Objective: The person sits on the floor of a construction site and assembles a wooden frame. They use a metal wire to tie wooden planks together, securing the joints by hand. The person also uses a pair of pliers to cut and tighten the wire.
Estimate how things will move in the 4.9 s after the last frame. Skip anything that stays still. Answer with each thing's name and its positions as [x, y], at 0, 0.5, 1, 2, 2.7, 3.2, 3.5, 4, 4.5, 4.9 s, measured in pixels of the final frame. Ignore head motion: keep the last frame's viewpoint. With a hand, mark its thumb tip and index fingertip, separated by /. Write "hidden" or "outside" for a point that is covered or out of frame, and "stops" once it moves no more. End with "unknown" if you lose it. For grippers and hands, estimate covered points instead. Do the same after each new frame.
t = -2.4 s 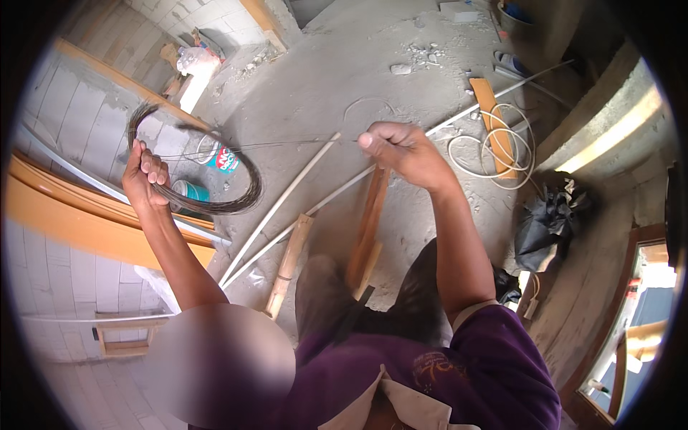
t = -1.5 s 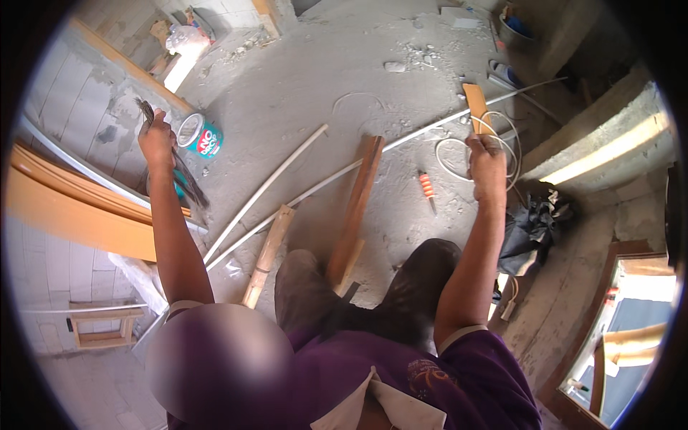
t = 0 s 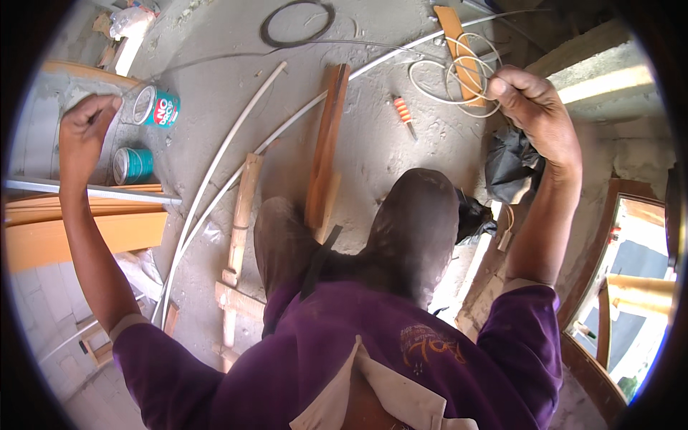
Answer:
length of thin tie wire: [296, 45] outside outside [256, 1] [208, 39] [220, 52] [223, 52] [320, 33] [302, 59] [300, 71]
left hand: [114, 104]/[115, 104] [198, 87]/[206, 82] [221, 67]/[233, 63] [187, 22]/[207, 28] [147, 17]/[132, 45] [133, 23]/[119, 42] [132, 19]/[121, 35] [246, 83]/[244, 81] [302, 77]/[305, 76] [279, 77]/[287, 78]
right hand: [489, 84]/[485, 94] [449, 23]/[442, 32] [356, 68]/[353, 79] [316, 118]/[322, 118] [315, 102]/[318, 116] [316, 127]/[322, 138] [321, 115]/[321, 129] [329, 66]/[322, 73] [321, 88]/[318, 97] [315, 104]/[312, 111]

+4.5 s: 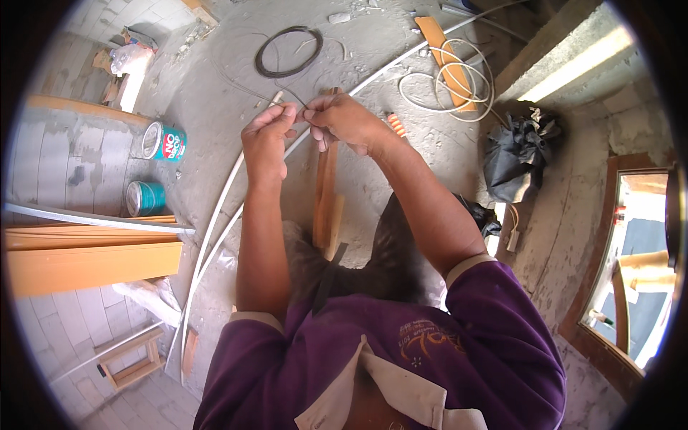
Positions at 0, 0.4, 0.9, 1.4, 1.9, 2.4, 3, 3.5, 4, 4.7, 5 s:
length of thin tie wire: [286, 90] [286, 102] [305, 72] [286, 89] [292, 87] [286, 96] [288, 105] [271, 98] [258, 97] [348, 59] [320, 129]
left hand: [288, 107]/[291, 105] [268, 109]/[276, 108] [261, 112]/[270, 109] [278, 104]/[284, 101] [268, 109]/[276, 102] [269, 110]/[276, 102] [275, 110]/[281, 106] [276, 102]/[282, 93] [266, 99]/[276, 90] [297, 127]/[307, 128] [323, 153]/[328, 153]
right hand: [306, 115]/[305, 124] [302, 131]/[301, 137] [313, 99]/[307, 105] [307, 116]/[298, 119] [311, 113]/[303, 117] [305, 122]/[295, 128] [304, 123]/[297, 128] [307, 129]/[295, 132] [306, 133]/[302, 142] [304, 90]/[322, 76] [302, 99]/[323, 87]

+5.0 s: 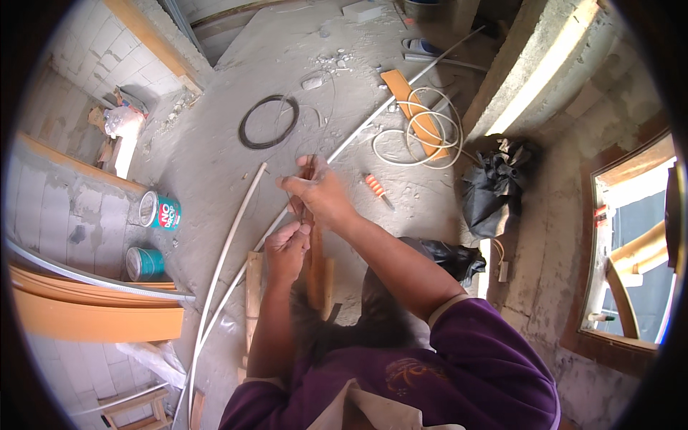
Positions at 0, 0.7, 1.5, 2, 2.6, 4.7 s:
length of thin tie wire: [301, 204] [298, 209] [299, 208] [314, 223] [311, 222] [340, 218]
left hand: [306, 225]/[311, 224] [300, 234]/[304, 231] [307, 275]/[312, 277] [318, 287]/[322, 289] [313, 284]/[317, 285] [331, 286]/[336, 291]
right hand: [282, 180]/[300, 164] [297, 163]/[288, 176] [290, 171]/[288, 166] [309, 141]/[308, 153] [325, 126]/[302, 158] [365, 115]/[356, 134]

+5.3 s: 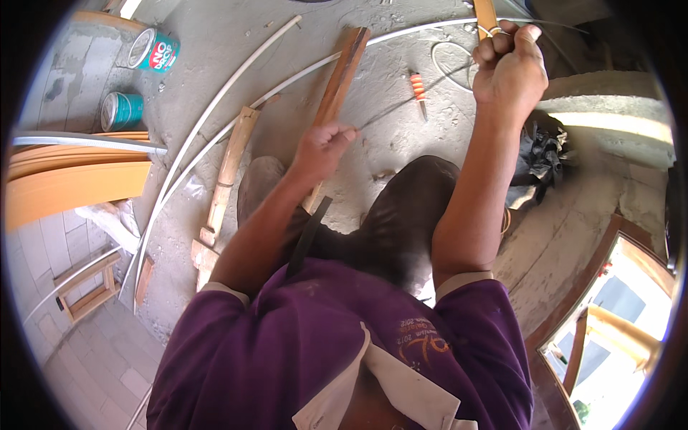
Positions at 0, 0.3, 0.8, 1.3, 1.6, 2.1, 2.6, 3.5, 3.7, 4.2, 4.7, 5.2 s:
length of thin tie wire: [414, 99] [331, 78] [281, 110] [280, 115] [284, 108] [303, 118] [285, 133] [356, 47] [359, 44] [351, 34] [388, 53] [426, 98]
left hand: [347, 134]/[351, 137] [295, 94]/[296, 94] [258, 118]/[261, 120] [232, 131]/[236, 135] [250, 123]/[243, 130] [245, 148]/[256, 145] [226, 155]/[235, 144] [328, 172]/[305, 154] [321, 171]/[306, 154] [321, 169]/[300, 154] [321, 170]/[303, 154] [321, 165]/[305, 151]
right hand: [524, 25]/[502, 27] [357, 28]/[365, 21] [305, 106]/[302, 101] [318, 99]/[320, 97] [319, 97]/[321, 92] [352, 83]/[359, 90] [329, 125]/[335, 124] [378, 57]/[387, 61] [381, 52]/[384, 46] [376, 44]/[379, 46] [420, 63]/[419, 66] [359, 152]/[374, 156]

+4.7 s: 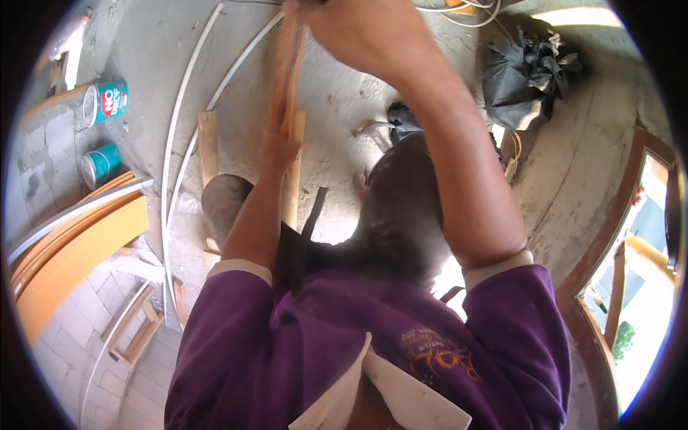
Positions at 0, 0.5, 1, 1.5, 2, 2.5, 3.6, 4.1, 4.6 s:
length of thin tie wire: [269, 3] [315, 32] [399, 105] [380, 118] [372, 129] [354, 137] [357, 134] [363, 135] [343, 131]
reddish-brown wooden plank: [287, 70] [286, 80] [303, 58] [299, 61] [298, 61] [297, 67] [297, 68] [297, 71] [299, 74]
right hand: outside [246, 145]/[274, 137] [423, 165]/[424, 177] [426, 161]/[431, 162] [396, 140]/[403, 143] [384, 155]/[386, 151] [374, 141]/[383, 142] [383, 152]/[386, 155] [363, 140]/[371, 143]

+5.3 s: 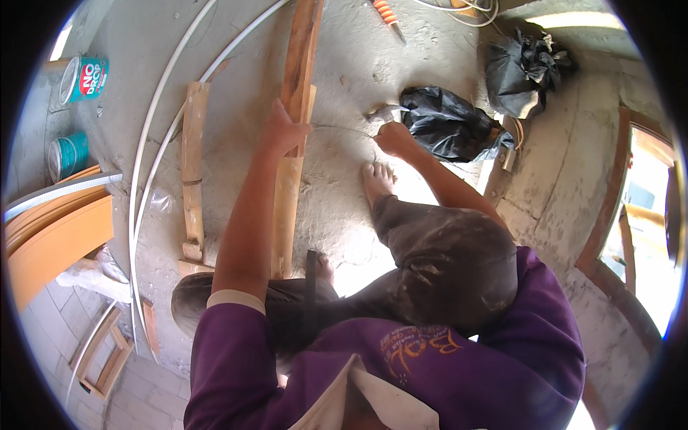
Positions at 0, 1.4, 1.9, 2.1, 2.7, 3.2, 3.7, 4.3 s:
length of thin tie wire: [346, 129] [342, 49] [351, 110] [354, 111] [358, 117] [359, 111] [361, 119] [368, 113]
reddish-brown wooden plank: [300, 62] [305, 53] [300, 59] [302, 58] [297, 57] [305, 51] [305, 52] [319, 56]
left hand: [303, 126]/[275, 103] [290, 125]/[289, 133] [297, 128]/[292, 120] [295, 128]/[288, 118] [288, 126]/[281, 116] [304, 133]/[283, 122] [303, 135]/[283, 125] [309, 135]/[291, 125]
right hand: [374, 137]/[382, 139] [348, 67]/[350, 73] [312, 60]/[310, 66] [312, 65]/[312, 72] [304, 71]/[305, 76] [311, 68]/[312, 75] [310, 67]/[311, 77] [339, 64]/[336, 71]

